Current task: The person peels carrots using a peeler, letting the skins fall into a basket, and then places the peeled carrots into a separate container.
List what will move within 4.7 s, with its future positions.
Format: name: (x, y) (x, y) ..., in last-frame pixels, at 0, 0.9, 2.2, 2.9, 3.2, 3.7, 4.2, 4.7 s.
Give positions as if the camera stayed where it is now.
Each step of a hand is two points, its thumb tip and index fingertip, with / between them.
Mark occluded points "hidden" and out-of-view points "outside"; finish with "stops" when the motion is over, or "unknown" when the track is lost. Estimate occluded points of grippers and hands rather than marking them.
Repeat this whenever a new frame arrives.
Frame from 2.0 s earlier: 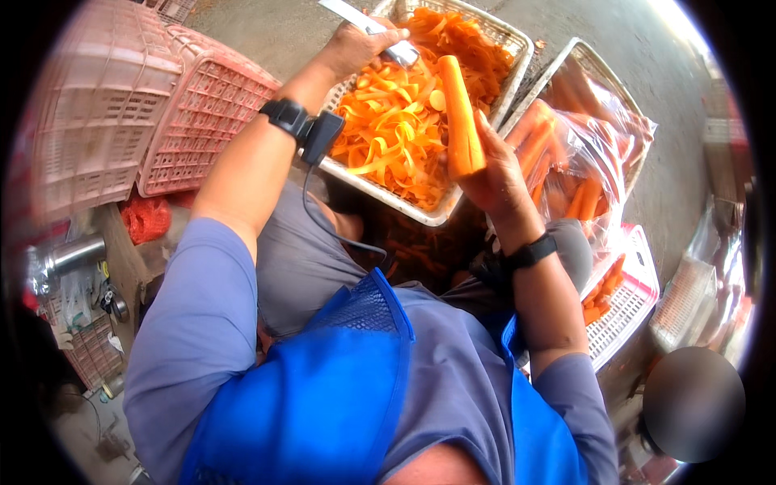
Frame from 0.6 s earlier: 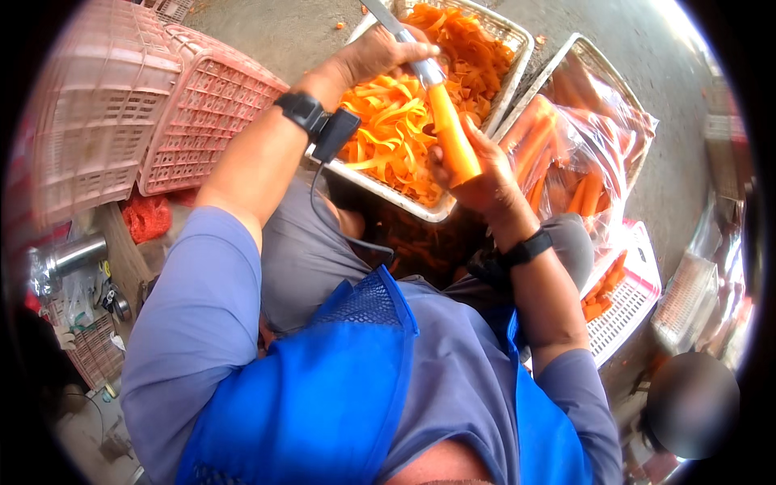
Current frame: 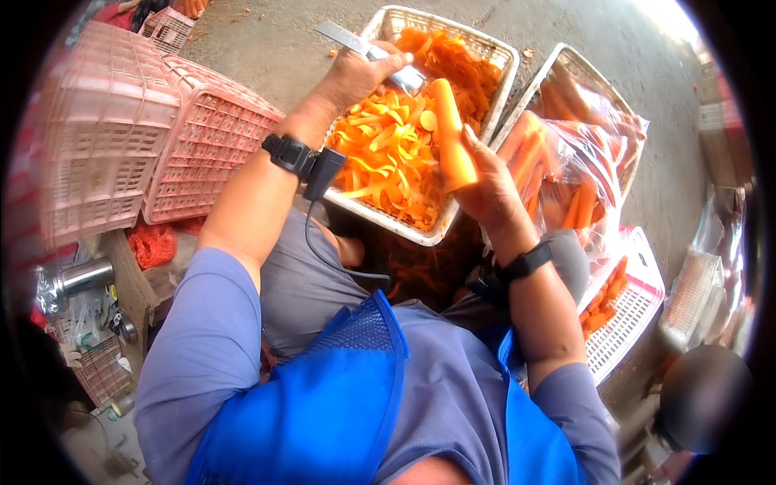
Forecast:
metal peeler knife: (371, 52) (389, 61) (432, 113) (394, 71) (436, 132) (407, 85) (379, 61) (373, 55)
left hand: (407, 59)/(408, 68) (416, 63)/(419, 71) (470, 147)/(470, 144) (409, 60)/(411, 70) (471, 174)/(473, 167) (446, 109)/(444, 109) (423, 76)/(427, 76) (416, 66)/(418, 70)

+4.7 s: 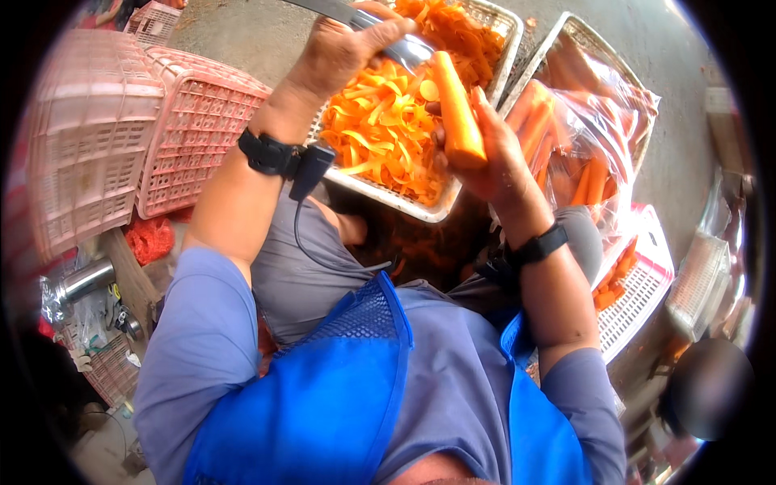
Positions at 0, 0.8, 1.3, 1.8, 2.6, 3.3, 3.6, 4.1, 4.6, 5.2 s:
metal peeler knife: (364, 22) (372, 22) (372, 29) (374, 35) (373, 27) (379, 39) (378, 41) (390, 54) (359, 60) (365, 41)
peeled carrot: (457, 110) (451, 121) (442, 130) (440, 130) (443, 110) (451, 112) (462, 108) (452, 122) (446, 87) (470, 123)
left hand: (412, 31)/(414, 35) (413, 27)/(414, 36) (391, 24)/(393, 31) (402, 36)/(403, 36) (391, 18)/(394, 29) (385, 20)/(388, 31) (401, 36)/(402, 44) (429, 78)/(440, 65) (390, 66)/(397, 70) (405, 41)/(411, 47)
right hand: (483, 91)/(440, 98) (475, 103)/(433, 118) (457, 125)/(425, 135) (433, 179)/(427, 145) (444, 142)/(435, 128) (477, 102)/(436, 108) (484, 98)/(453, 101) (470, 104)/(443, 110) (503, 85)/(472, 83) (452, 126)/(449, 121)

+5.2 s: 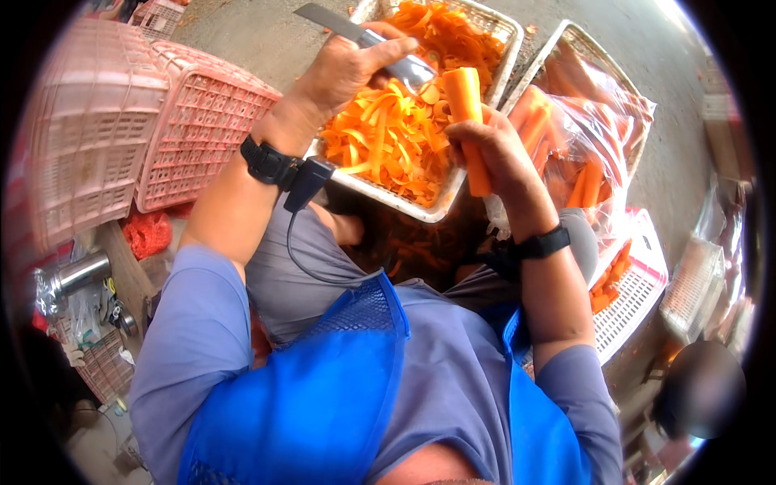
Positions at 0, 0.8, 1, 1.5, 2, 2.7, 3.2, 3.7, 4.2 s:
metal peeler knife: (370, 42) (400, 48) (399, 46) (408, 62) (388, 36) (364, 25) (330, 18) (394, 41) (386, 38)
peeled carrot: (468, 124) (456, 134) (457, 134) (459, 146) (446, 133) (461, 122) (450, 118) (454, 120) (432, 117)
left hand: (408, 43)/(413, 50) (446, 52)/(446, 61) (441, 50)/(442, 59) (449, 76)/(450, 81) (421, 37)/(423, 43) (394, 30)/(398, 32) (374, 18)/(377, 20) (435, 55)/(435, 59) (415, 28)/(432, 37)
right hand: (451, 127)/(448, 122) (442, 141)/(437, 120) (443, 139)/(438, 121) (444, 148)/(434, 130) (434, 146)/(430, 130) (447, 140)/(448, 126) (444, 142)/(456, 130) (452, 140)/(472, 125) (439, 147)/(455, 117)

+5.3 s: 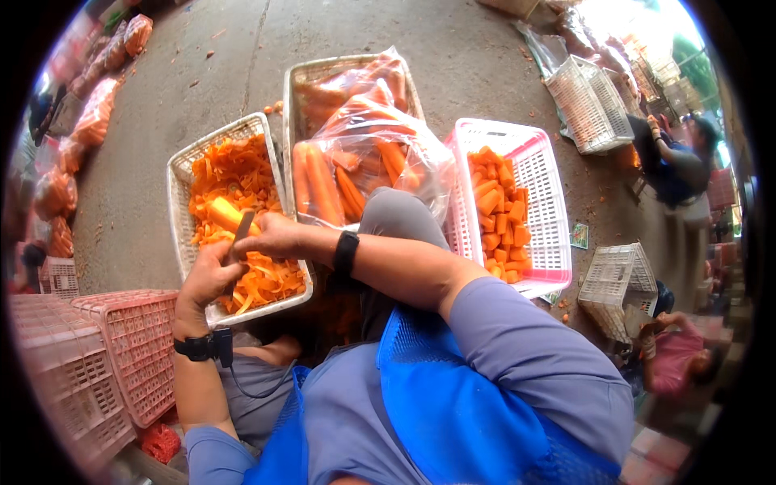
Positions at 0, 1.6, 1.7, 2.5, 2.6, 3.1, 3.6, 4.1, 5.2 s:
metal peeler knife: (239, 238) (540, 243) (540, 243) (453, 174) (392, 164) (206, 200) (212, 218) (198, 226) (198, 235)
peeled carrot: (238, 221) (563, 255) (563, 254) hidden hidden hidden hidden hidden hidden
left hand: (245, 265)/(243, 263) (538, 250)/(537, 247) (539, 251)/(538, 248) (460, 203)/(461, 205) (406, 193)/(412, 192) (226, 219)/(230, 217) (220, 235)/(224, 236) (208, 244)/(213, 241) (206, 251)/(211, 252)
right hand: (238, 247)/(245, 245) (544, 281)/(542, 272) (544, 281)/(542, 272) (553, 258)/(551, 244) (553, 253)/(550, 239) (523, 269)/(520, 258) (453, 221)/(447, 213) (392, 149)/(393, 139) (386, 170)/(383, 153)

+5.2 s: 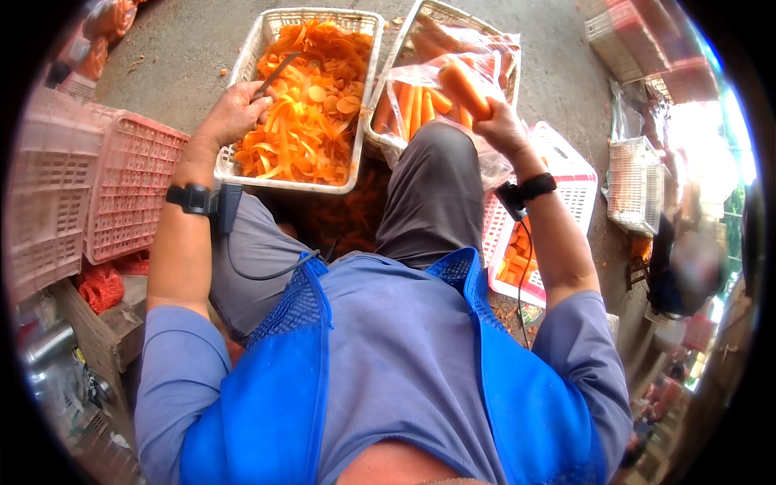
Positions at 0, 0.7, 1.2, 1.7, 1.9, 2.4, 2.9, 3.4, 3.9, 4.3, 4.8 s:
metal peeler knife: (272, 79) (279, 58) (305, 79) (318, 84) (313, 94) (275, 78) (235, 63) (265, 88) (263, 67) (263, 49) (295, 79)
thick tapered carrot: (468, 93) (338, 90) (343, 89) (346, 101) (338, 104) (345, 75) (319, 66) (326, 83) (339, 82) (327, 106) (335, 102)
left hand: (271, 98)/(273, 102) (289, 70)/(297, 62) (298, 87)/(301, 79) (300, 99)/(307, 91) (294, 107)/(298, 103) (285, 104)/(278, 111) (260, 68)/(275, 74) (272, 84)/(274, 87) (271, 122)/(268, 125) (293, 49)/(297, 54) (337, 91)/(342, 94)
right hand: (475, 120)/(478, 106) (336, 117)/(335, 96) (334, 114)/(332, 95) (343, 130)/(336, 115) (335, 136)/(326, 119) (332, 82)/(330, 74) (373, 53)/(336, 54) (340, 118)/(346, 109) (340, 113)/(337, 100) (333, 95)/(322, 112) (344, 83)/(317, 98)

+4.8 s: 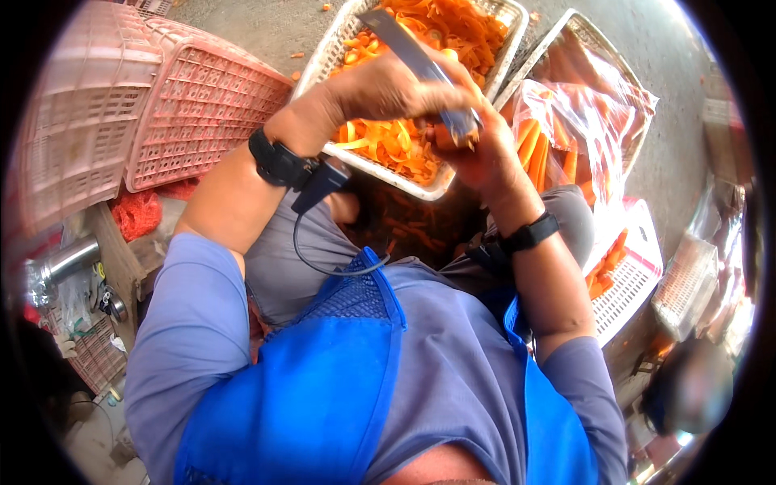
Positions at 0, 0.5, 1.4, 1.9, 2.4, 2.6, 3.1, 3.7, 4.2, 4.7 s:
metal peeler knife: (421, 67) (351, 20) (353, 4) (366, 16) (441, 94) (404, 38) (436, 74) (411, 35) (379, 19) (420, 45)
thick tapered carrot: (457, 103) (440, 102) (448, 94) (440, 106) (457, 100) (445, 107) (455, 116) (450, 104) (453, 98) (451, 112)
left hand: (471, 106)/(474, 108) (371, 9)/(374, 23) (389, 5)/(392, 16) (392, 18)/(392, 27) (468, 126)/(469, 124) (417, 34)/(416, 43) (471, 102)/(473, 97) (444, 54)/(443, 59) (384, 5)/(386, 13) (441, 56)/(437, 64)
right hand: (476, 87)/(436, 89) (468, 95)/(428, 103) (470, 86)/(436, 91) (467, 92)/(429, 100) (479, 85)/(439, 84) (465, 94)/(429, 99) (476, 90)/(439, 89) (473, 89)/(436, 94) (478, 91)/(446, 93) (470, 92)/(435, 98)

